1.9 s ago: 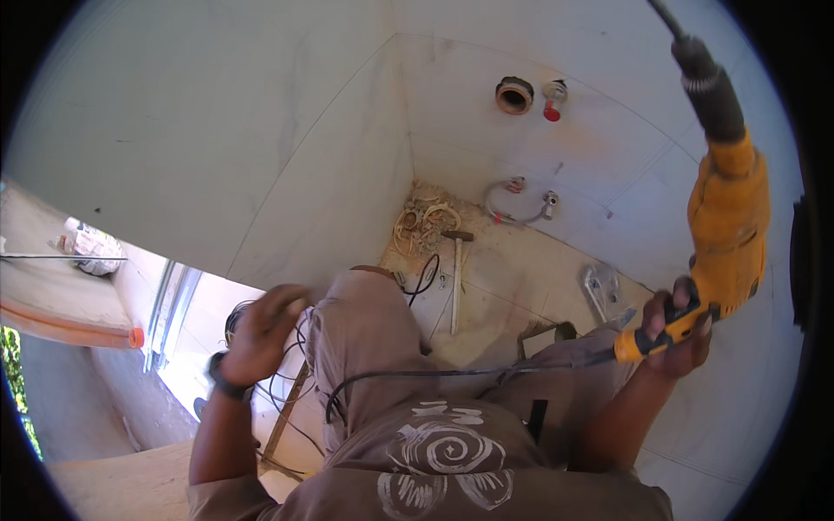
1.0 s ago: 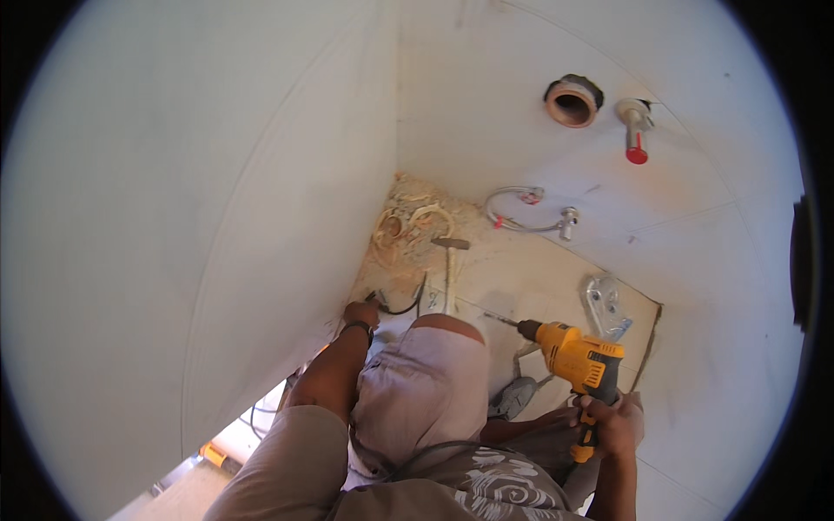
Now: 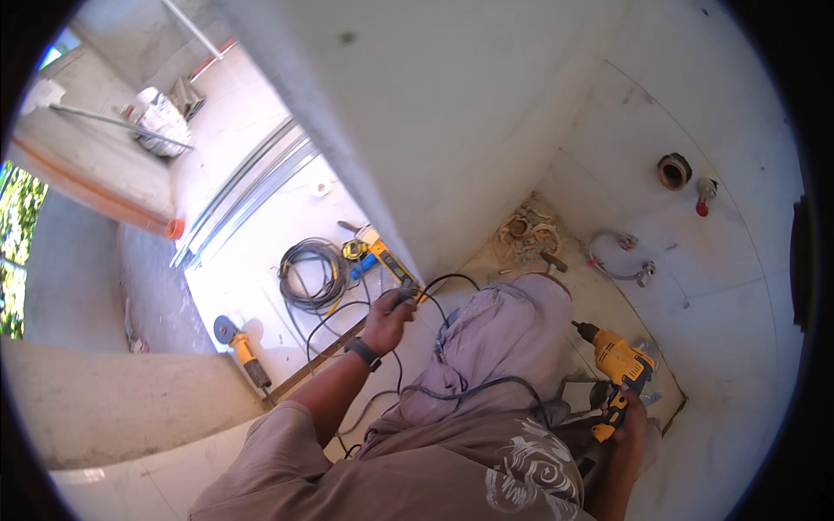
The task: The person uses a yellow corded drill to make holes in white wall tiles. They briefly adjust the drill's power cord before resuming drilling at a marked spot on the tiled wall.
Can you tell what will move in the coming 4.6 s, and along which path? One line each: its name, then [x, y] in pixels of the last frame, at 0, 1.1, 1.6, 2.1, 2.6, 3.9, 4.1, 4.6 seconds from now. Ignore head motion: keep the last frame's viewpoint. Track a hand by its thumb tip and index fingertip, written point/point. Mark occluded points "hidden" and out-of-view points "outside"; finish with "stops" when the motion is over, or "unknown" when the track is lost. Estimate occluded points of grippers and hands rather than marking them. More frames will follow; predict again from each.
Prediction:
yellow corded drill: [620, 362] [622, 349] [618, 347] stops
black drill power cord with plug: [424, 391] [424, 391] [379, 378] [385, 368] [367, 359] [382, 371] stops
white power strip: [403, 296] [399, 280] [385, 303] [385, 303] [385, 303] [396, 326] [401, 329] [411, 330]
left hand: [412, 303]/[417, 299] [391, 295]/[391, 280] [334, 349]/[333, 343] [372, 360]/[370, 362] [353, 297]/[355, 302] [371, 325]/[382, 324] [378, 327]/[389, 326] [387, 335]/[398, 332]
right hand: [625, 386]/[619, 385] [627, 368]/[623, 367] stops

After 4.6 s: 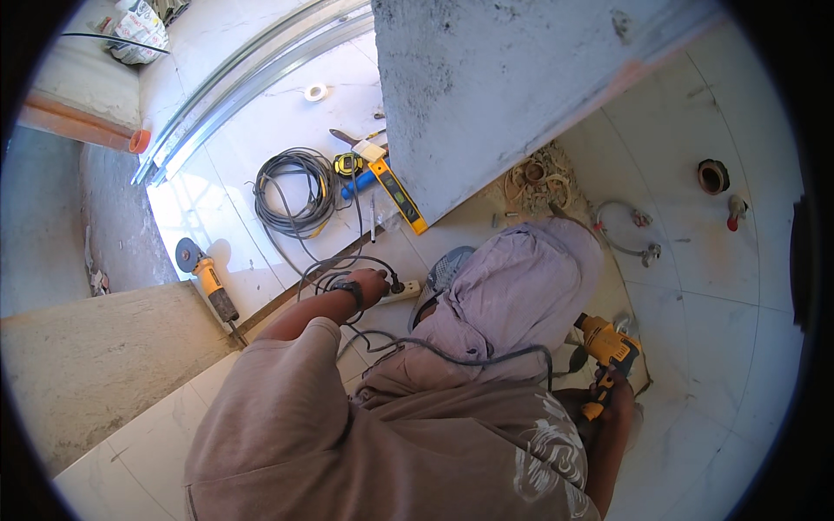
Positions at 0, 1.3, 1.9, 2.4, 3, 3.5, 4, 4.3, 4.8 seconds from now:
black drill power cord with plug: [371, 333] [371, 334] [375, 334] [379, 335] [403, 340] [411, 342] [416, 343] [407, 343] [399, 335]
white power strip: [399, 292] [396, 301] [397, 299] [412, 263] [446, 255] [445, 257] [442, 260] [436, 243] [434, 249]
left hand: [372, 294]/[383, 291] [372, 312]/[384, 294] [377, 309]/[384, 295] [408, 277]/[399, 260] [427, 267]/[437, 257] [421, 266]/[441, 255] [425, 255]/[427, 253] [423, 243]/[424, 241] [417, 255]/[412, 255]

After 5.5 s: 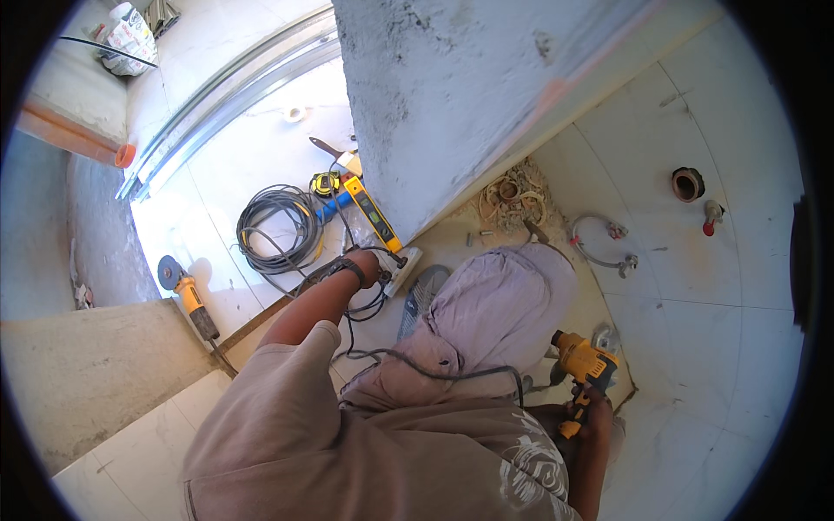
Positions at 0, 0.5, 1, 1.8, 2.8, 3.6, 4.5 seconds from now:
yellow corded drill: [585, 362] [584, 362] [584, 364] [584, 363] [649, 362] [773, 322] [771, 321]
black drill power cord with plug: [375, 352] [373, 352] [374, 354] [377, 356] [424, 332] [584, 371] [584, 371]
left hand: [376, 274]/[369, 273] [370, 282]/[368, 281] [366, 280]/[369, 280] [374, 296]/[381, 297] [361, 291]/[355, 286] unknown
right hand: [588, 386]/[583, 384] [587, 386]/[582, 385] [587, 388]/[581, 386] [587, 386]/[581, 386] [629, 405]/[633, 390] [711, 382]/[751, 357] [714, 371]/[757, 362]

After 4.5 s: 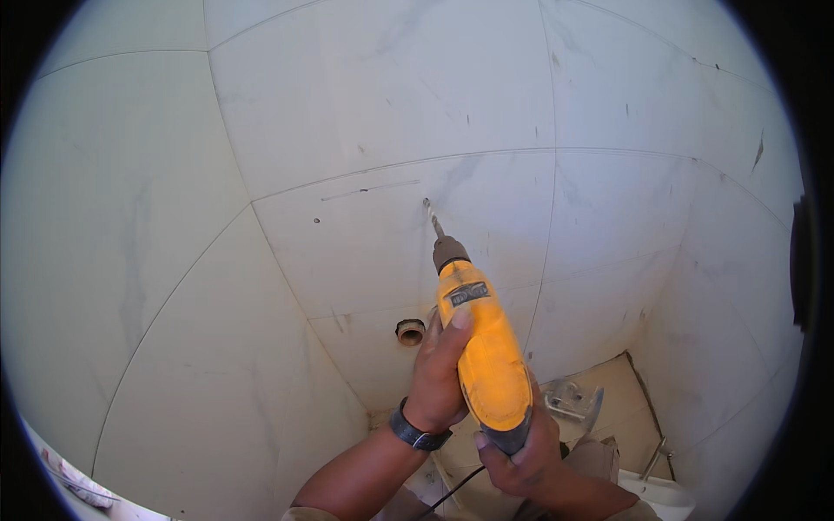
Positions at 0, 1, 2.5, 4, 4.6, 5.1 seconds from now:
yellow corded drill: [483, 341] [490, 329] [477, 311] stops
left hand: [444, 306]/[490, 309] [549, 405]/[533, 405] [538, 387]/[524, 388] [526, 393]/[524, 383] [540, 393]/[523, 383] [524, 389]/[522, 380]
right hand: [483, 439]/[520, 364] [482, 462]/[543, 375] [482, 455]/[535, 353] [488, 449]/[536, 350] stops

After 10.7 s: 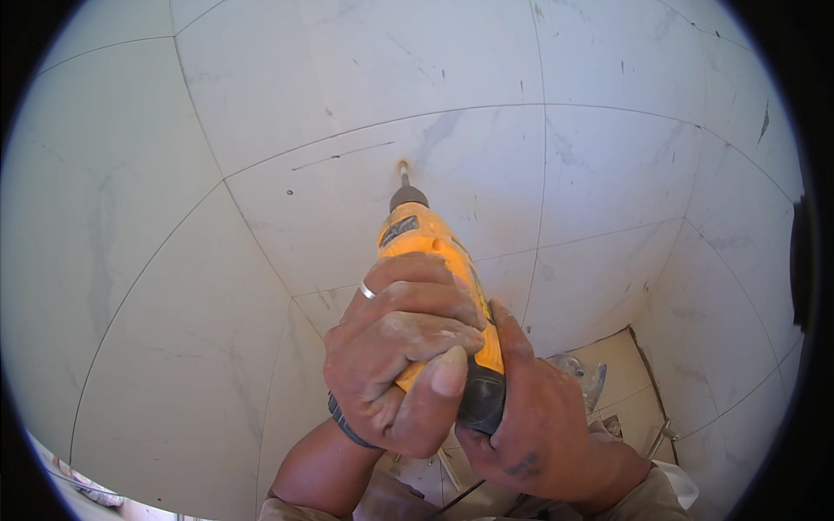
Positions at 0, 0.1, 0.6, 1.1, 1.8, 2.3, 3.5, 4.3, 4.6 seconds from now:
right hand: [466, 417]/[503, 303] [467, 417]/[502, 304] [467, 409]/[503, 297] [467, 409]/[501, 295] [465, 406]/[500, 295] [464, 403]/[499, 293] [466, 405]/[497, 292] [462, 402]/[495, 288] [454, 401]/[489, 290]

